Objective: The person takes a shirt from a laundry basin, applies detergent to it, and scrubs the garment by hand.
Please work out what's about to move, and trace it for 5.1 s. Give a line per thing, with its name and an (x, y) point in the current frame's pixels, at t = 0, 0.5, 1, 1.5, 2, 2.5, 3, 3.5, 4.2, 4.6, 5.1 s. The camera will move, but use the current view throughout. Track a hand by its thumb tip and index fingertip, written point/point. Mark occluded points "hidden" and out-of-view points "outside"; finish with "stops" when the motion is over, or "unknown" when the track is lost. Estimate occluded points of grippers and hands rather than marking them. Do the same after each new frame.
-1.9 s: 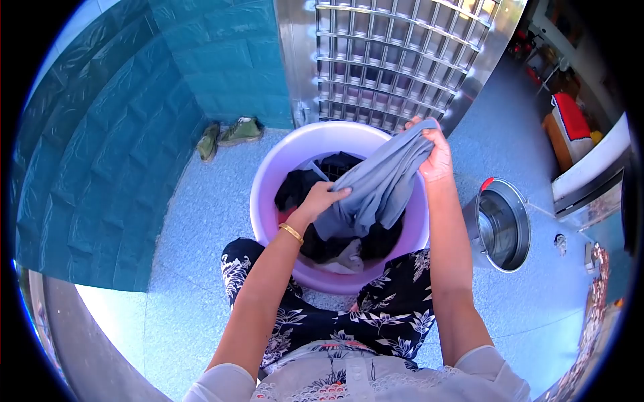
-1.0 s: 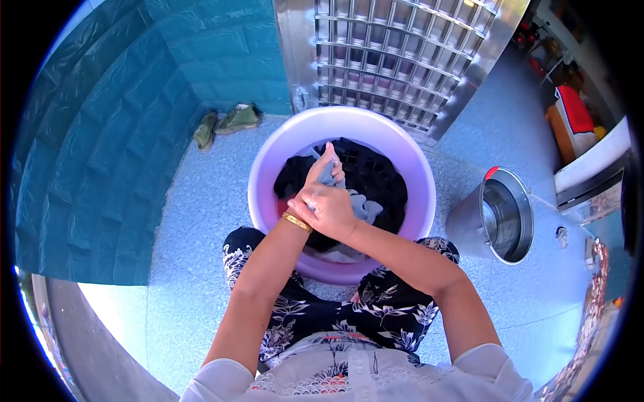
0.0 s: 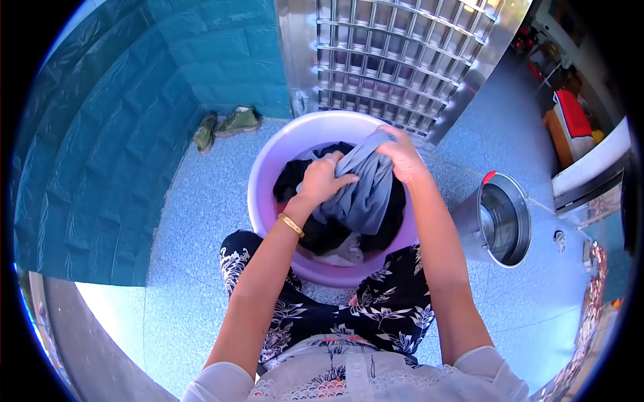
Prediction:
gray-blue shirt: (360, 189) (351, 179) (346, 212) (345, 206) (324, 188) (330, 187) (339, 206) (344, 198) (343, 161) (331, 168) (346, 198)
left hand: (355, 172)/(342, 164) (317, 136)/(331, 135) (338, 163)/(341, 169) (342, 157)/(349, 169) (295, 127)/(303, 122) (311, 146)/(313, 147) (329, 152)/(335, 159) (358, 150)/(353, 159) (295, 132)/(310, 129) (325, 154)/(336, 148) (346, 157)/(351, 162)
right hand: (376, 149)/(371, 134) (367, 140)/(360, 129) (337, 155)/(343, 159) (353, 147)/(357, 155) (343, 202)/(340, 187) (326, 171)/(323, 167) (334, 162)/(339, 168) (358, 136)/(363, 146) (384, 133)/(374, 117) (305, 193)/(305, 193) (353, 146)/(356, 156)

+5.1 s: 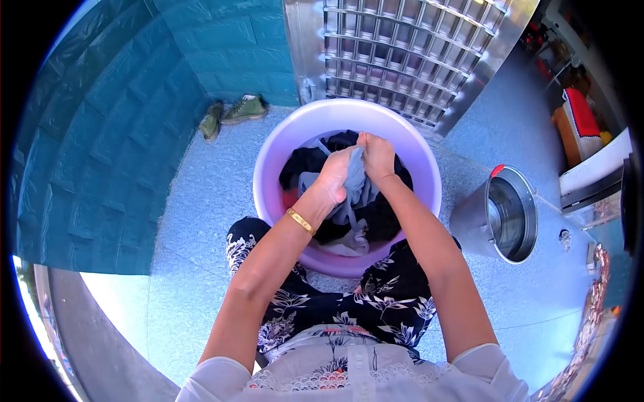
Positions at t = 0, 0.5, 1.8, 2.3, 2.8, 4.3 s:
gray-blue shirt: (352, 186) (346, 121) (391, 156) (406, 163) (391, 168) (300, 165)
left hand: (353, 145)/(358, 150) (310, 23)/(336, 25) (351, 149)/(357, 157) (400, 190)/(400, 179) (372, 168)/(373, 171) (259, 104)/(278, 109)
right hand: (361, 134)/(364, 144) (372, 177)/(375, 175) (424, 121)/(403, 114) (434, 126)/(417, 120) (428, 120)/(417, 114) (342, 180)/(346, 174)

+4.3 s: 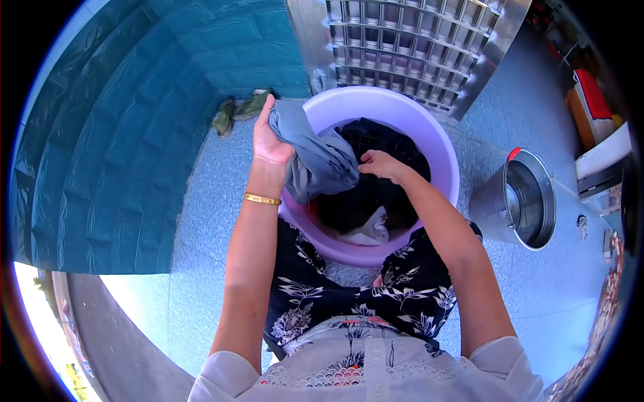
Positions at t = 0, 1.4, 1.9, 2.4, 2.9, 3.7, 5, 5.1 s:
gray-blue shirt: (315, 156) (359, 150) (323, 165) (315, 157) (329, 163) (324, 138) (363, 157) (370, 164)
left hand: (269, 97)/(287, 100) (278, 107)/(289, 114) (278, 115)/(294, 108) (286, 107)/(296, 101) (289, 97)/(310, 102) (292, 110)/(306, 99) (326, 104)/(322, 96) (370, 133)/(366, 121)
right hand: (358, 169)/(362, 162) (409, 102)/(397, 100) (335, 235)/(328, 224) (348, 189)/(353, 197) (361, 138)/(350, 134) (330, 179)/(330, 175) (401, 103)/(400, 106) (388, 110)/(385, 110)

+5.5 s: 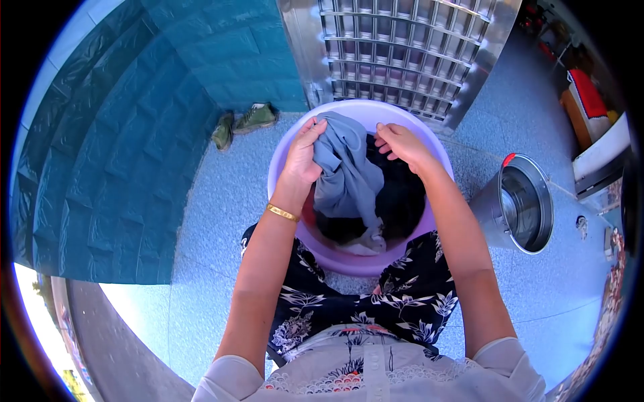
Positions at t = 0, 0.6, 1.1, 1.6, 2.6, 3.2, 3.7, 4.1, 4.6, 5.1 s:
gray-blue shirt: (347, 171) (360, 180) (349, 165) (373, 183) (371, 197) (380, 193) (374, 193) (374, 192) (367, 179) (356, 197)
left hand: (323, 122)/(325, 118) (300, 115)/(302, 110) (314, 116)/(315, 108) (371, 162)/(370, 152) (347, 147)/(361, 148) (353, 144)/(370, 148) (340, 146)/(356, 149) (338, 143)/(357, 146) (335, 141)/(359, 135) (334, 152)/(351, 149)
right hand: (378, 125)/(376, 138) (443, 97)/(442, 96) (370, 128)/(369, 133) (371, 124)/(368, 128) (348, 138)/(342, 136) (462, 242)/(462, 240) (425, 259)/(427, 260) (449, 244)/(446, 251) (381, 141)/(383, 140) (341, 173)/(346, 152)

